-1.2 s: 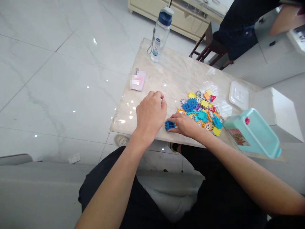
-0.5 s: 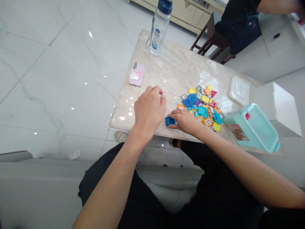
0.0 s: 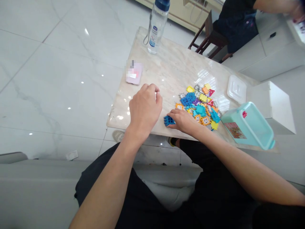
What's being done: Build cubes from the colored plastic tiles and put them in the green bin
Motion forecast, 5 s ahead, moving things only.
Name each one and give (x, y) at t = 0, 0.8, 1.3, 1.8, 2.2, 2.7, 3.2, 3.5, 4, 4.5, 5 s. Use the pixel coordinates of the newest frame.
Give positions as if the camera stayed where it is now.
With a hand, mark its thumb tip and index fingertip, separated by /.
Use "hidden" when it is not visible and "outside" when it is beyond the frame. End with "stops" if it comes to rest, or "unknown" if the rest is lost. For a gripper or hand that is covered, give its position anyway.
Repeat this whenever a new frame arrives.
blue square tile: hidden hidden hidden (189, 98) (179, 109) (174, 120) hidden hidden hidden hidden hidden
left hand: (156, 94)/(159, 94) (166, 95)/(166, 94) (186, 101)/(186, 95) (195, 100)/(188, 100) (187, 110)/(177, 109) (152, 85)/(158, 89) (164, 90)/(166, 93) (163, 90)/(165, 93) (165, 92)/(166, 94) stops
right hand: (169, 126)/(168, 119) (194, 122)/(197, 111) (204, 123)/(205, 117) (202, 116)/(202, 107) (178, 115)/(177, 108) (175, 125)/(173, 117) (171, 126)/(169, 117) (169, 125)/(168, 118) stops

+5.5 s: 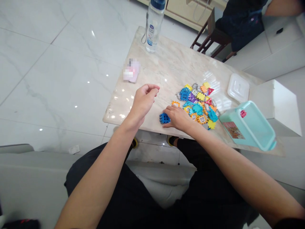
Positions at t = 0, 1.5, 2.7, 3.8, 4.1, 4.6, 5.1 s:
blue square tile: hidden (184, 94) (165, 93) (167, 117) hidden hidden hidden
left hand: (157, 91)/(160, 90) (191, 94)/(186, 100) (166, 95)/(160, 90) (150, 88)/(148, 84) (149, 89)/(150, 86) (152, 90)/(153, 87) (153, 91)/(154, 88)
right hand: (163, 126)/(164, 115) (192, 107)/(192, 100) (166, 106)/(164, 86) (169, 122)/(164, 114) (165, 123)/(164, 114) (164, 123)/(165, 117) (165, 123)/(166, 118)

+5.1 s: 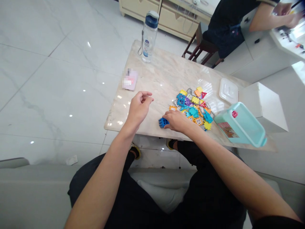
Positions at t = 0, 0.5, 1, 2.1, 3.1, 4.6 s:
left hand: (152, 98)/(153, 95) (151, 99)/(152, 96) (154, 119)/(155, 115) (163, 127)/(163, 120) (151, 108)/(149, 103) (167, 106)/(163, 110)
right hand: (165, 127)/(165, 122) (165, 127)/(166, 122) (166, 127)/(166, 122) (165, 126)/(163, 120) (165, 129)/(163, 115) (166, 116)/(164, 100)

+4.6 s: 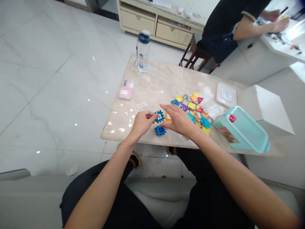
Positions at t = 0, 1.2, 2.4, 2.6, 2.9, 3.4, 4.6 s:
blue square tile: (160, 116) (163, 129) hidden hidden hidden hidden hidden
left hand: (160, 114)/(157, 118) (148, 111)/(149, 110) (151, 112)/(152, 111) stops
right hand: (161, 124)/(158, 108) (163, 135)/(160, 129) (163, 135)/(160, 129) (163, 135)/(160, 129) (163, 135)/(160, 129) (163, 135)/(161, 129) (163, 134)/(163, 131)

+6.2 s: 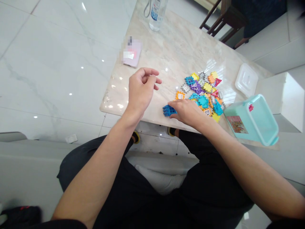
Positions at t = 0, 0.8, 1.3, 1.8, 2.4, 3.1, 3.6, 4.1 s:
blue square tile: (190, 81) (190, 81) (190, 81) (190, 81) (190, 81) (190, 81) (190, 81) (188, 74)
left hand: (156, 78)/(159, 76) (162, 102)/(162, 101) (157, 93)/(159, 94) (155, 88)/(156, 88) (93, 170)/(86, 149) (196, 207)/(205, 200) (207, 84)/(200, 81) (197, 79)/(194, 71)
right hand: (170, 115)/(172, 111) (171, 114)/(170, 110) (171, 115)/(168, 107) (173, 118)/(173, 98) (237, 169)/(233, 151) (221, 217)/(266, 225) (229, 171)/(245, 158) (236, 170)/(247, 156)

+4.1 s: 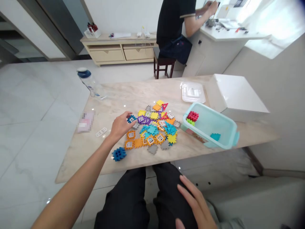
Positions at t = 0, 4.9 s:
blue square tile: (131, 118) (123, 152)
left hand: (136, 121)/(132, 115) (124, 158)/(125, 150)

